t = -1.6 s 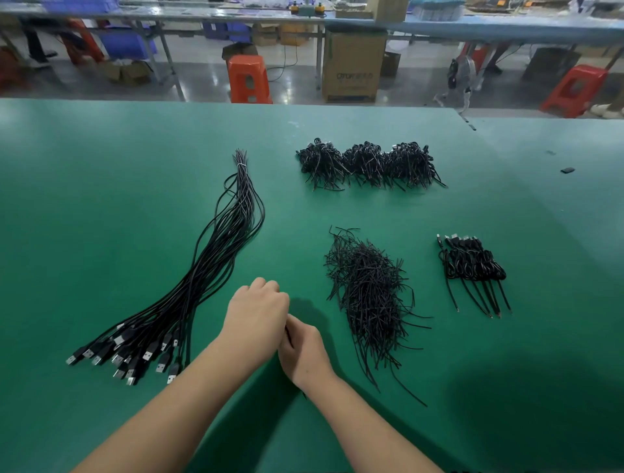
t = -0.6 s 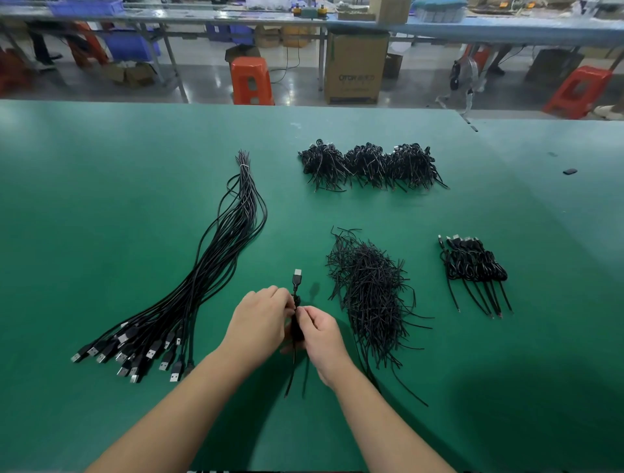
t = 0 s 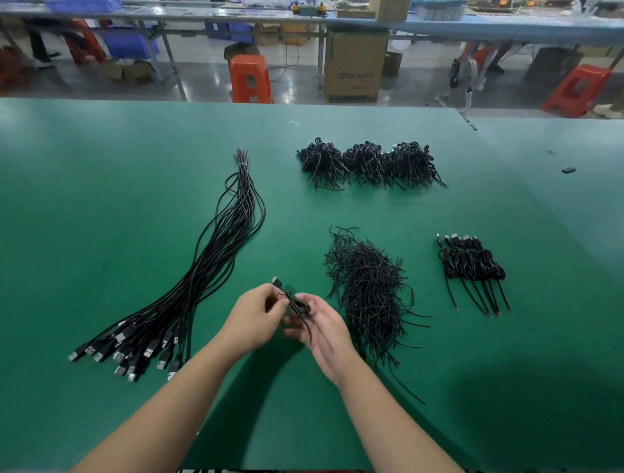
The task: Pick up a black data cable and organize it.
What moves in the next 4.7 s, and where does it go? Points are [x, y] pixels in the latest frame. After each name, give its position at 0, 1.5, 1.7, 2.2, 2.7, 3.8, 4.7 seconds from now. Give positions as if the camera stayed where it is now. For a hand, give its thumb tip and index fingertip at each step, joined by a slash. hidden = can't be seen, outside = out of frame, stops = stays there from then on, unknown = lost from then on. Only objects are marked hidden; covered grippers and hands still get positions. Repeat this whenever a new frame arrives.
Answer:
black USB data cable: [297, 307] [290, 323] [288, 318] [296, 332] [286, 320] [292, 326] [288, 323]
left hand: [285, 299]/[283, 306] [275, 314]/[279, 316] [276, 309]/[275, 314] [270, 316]/[279, 317] [276, 311]/[274, 315] [267, 317]/[283, 315] [284, 318]/[275, 299]
right hand: [301, 306]/[292, 299] [291, 312]/[293, 310] [289, 324]/[282, 308] [290, 311]/[284, 317] [282, 323]/[282, 301] [292, 308]/[289, 328] [287, 319]/[281, 333]

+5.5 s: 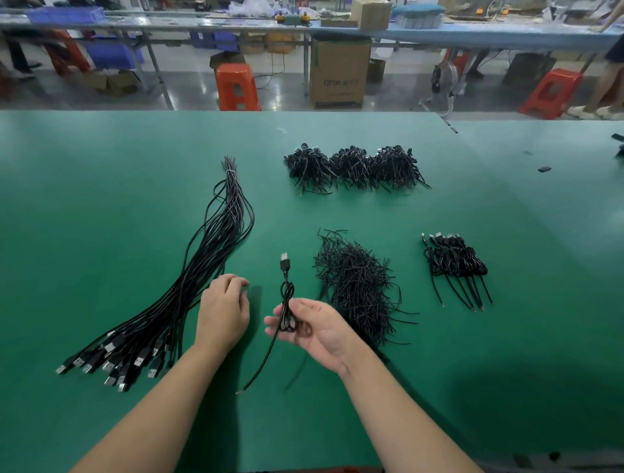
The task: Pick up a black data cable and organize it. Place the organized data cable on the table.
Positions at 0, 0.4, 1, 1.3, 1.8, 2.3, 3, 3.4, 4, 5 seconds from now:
black USB data cable: [287, 308] [392, 240] [416, 260] [421, 258] [425, 256] stops
black USB data cable: hidden hidden hidden hidden hidden hidden hidden [182, 283] [201, 277] [252, 264]
left hand: [240, 298]/[242, 289] [240, 304]/[241, 295] [239, 304]/[241, 295] [239, 303]/[241, 295] [240, 303]/[242, 294] [239, 301]/[239, 297] [210, 306]/[203, 293] [182, 292]/[178, 284] [199, 282]/[202, 284] [248, 270]/[258, 258]
right hand: [284, 303]/[274, 314] [387, 239]/[391, 248] [419, 258]/[426, 264] [422, 258]/[435, 261] [425, 253]/[447, 247] [310, 255]/[311, 259] [287, 302]/[285, 301] [287, 301]/[285, 301] [287, 302]/[284, 302] [263, 252]/[249, 266]

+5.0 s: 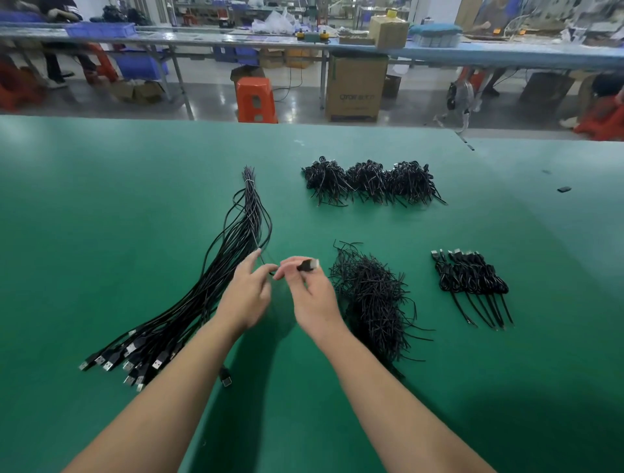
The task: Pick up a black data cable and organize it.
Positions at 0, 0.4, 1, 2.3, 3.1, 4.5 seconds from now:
black USB data cable: [272, 272] [293, 284] [309, 364] [326, 346] [311, 294] [292, 289]
left hand: [267, 278]/[276, 267] [272, 294]/[263, 309] [294, 344]/[278, 362] [299, 274]/[310, 313] [288, 274]/[303, 271] [288, 255]/[311, 260]
right hand: [285, 261]/[271, 274] [374, 216]/[351, 231] [356, 221]/[331, 228] [314, 278]/[320, 295] [316, 292]/[320, 310] [301, 300]/[302, 319]

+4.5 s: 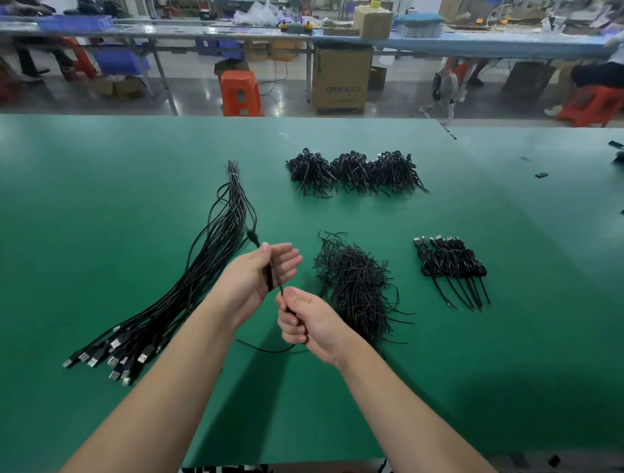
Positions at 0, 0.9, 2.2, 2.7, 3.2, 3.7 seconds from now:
black USB data cable: [273, 278] [276, 287] [278, 299] [272, 306] [284, 296] [282, 301]
left hand: [268, 245]/[292, 249] [279, 265]/[295, 269] [288, 284]/[301, 300] [283, 290]/[294, 310] [282, 283]/[293, 300] [289, 287]/[279, 292]
right hand: [282, 288]/[283, 306] [290, 277]/[287, 293] [265, 315]/[269, 306] [262, 325]/[275, 316] [272, 309]/[282, 300] [281, 306]/[280, 299]

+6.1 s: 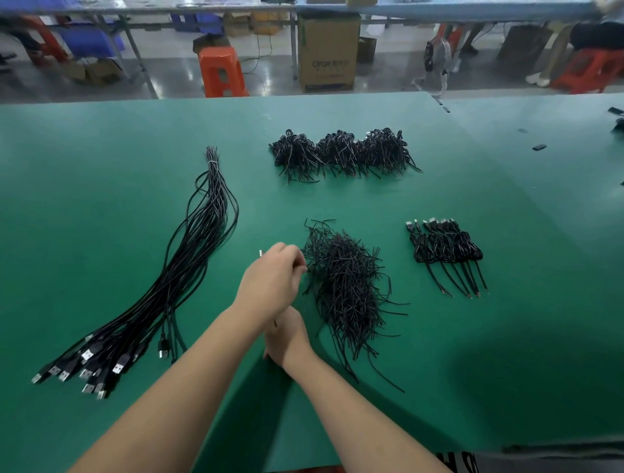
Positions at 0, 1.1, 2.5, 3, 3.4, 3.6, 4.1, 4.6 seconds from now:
black USB data cable: [275, 317] [268, 297] [257, 309] [257, 312] [253, 314] [255, 315] [256, 320] [261, 319]
black twist tie: [305, 263] [274, 290] hidden [258, 299] [255, 303] [254, 302] hidden hidden
left hand: [303, 262]/[301, 263] [256, 300]/[255, 306] [242, 302]/[251, 307] [249, 298]/[255, 303] [251, 299]/[244, 296] [248, 297]/[247, 302] [243, 300]/[246, 307] [247, 301]/[241, 309]
right hand: [264, 314]/[259, 321] [266, 299]/[267, 313] [257, 302]/[246, 317] [252, 314]/[259, 323] stops

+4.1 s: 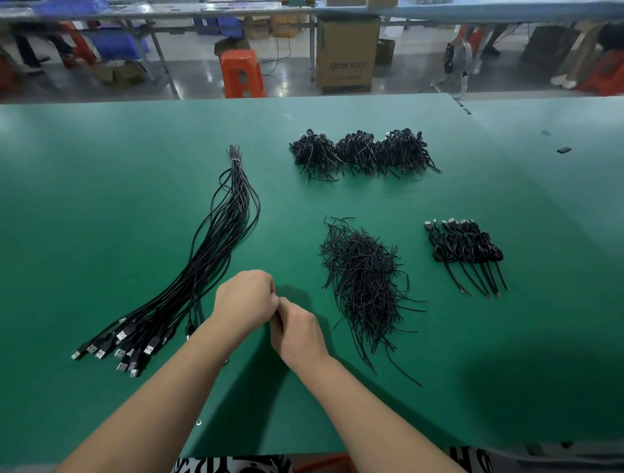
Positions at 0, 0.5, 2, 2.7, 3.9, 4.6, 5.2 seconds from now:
black USB data cable: [278, 310] [282, 309] [290, 308] [283, 290] [298, 288] [304, 291] [291, 280]
black twist tie: hidden hidden hidden [274, 287] [290, 279] [294, 282] [287, 275]
left hand: [267, 290]/[269, 297] [270, 292]/[264, 299] [280, 302]/[278, 299] [272, 289]/[269, 297] [282, 277]/[281, 282] [281, 278]/[284, 285] [273, 273]/[279, 278]
right hand: [273, 307]/[278, 314] [276, 309]/[280, 317] [288, 297]/[280, 312] [282, 297]/[278, 283] [294, 270]/[290, 272] [292, 266]/[287, 267] [289, 264]/[283, 284]

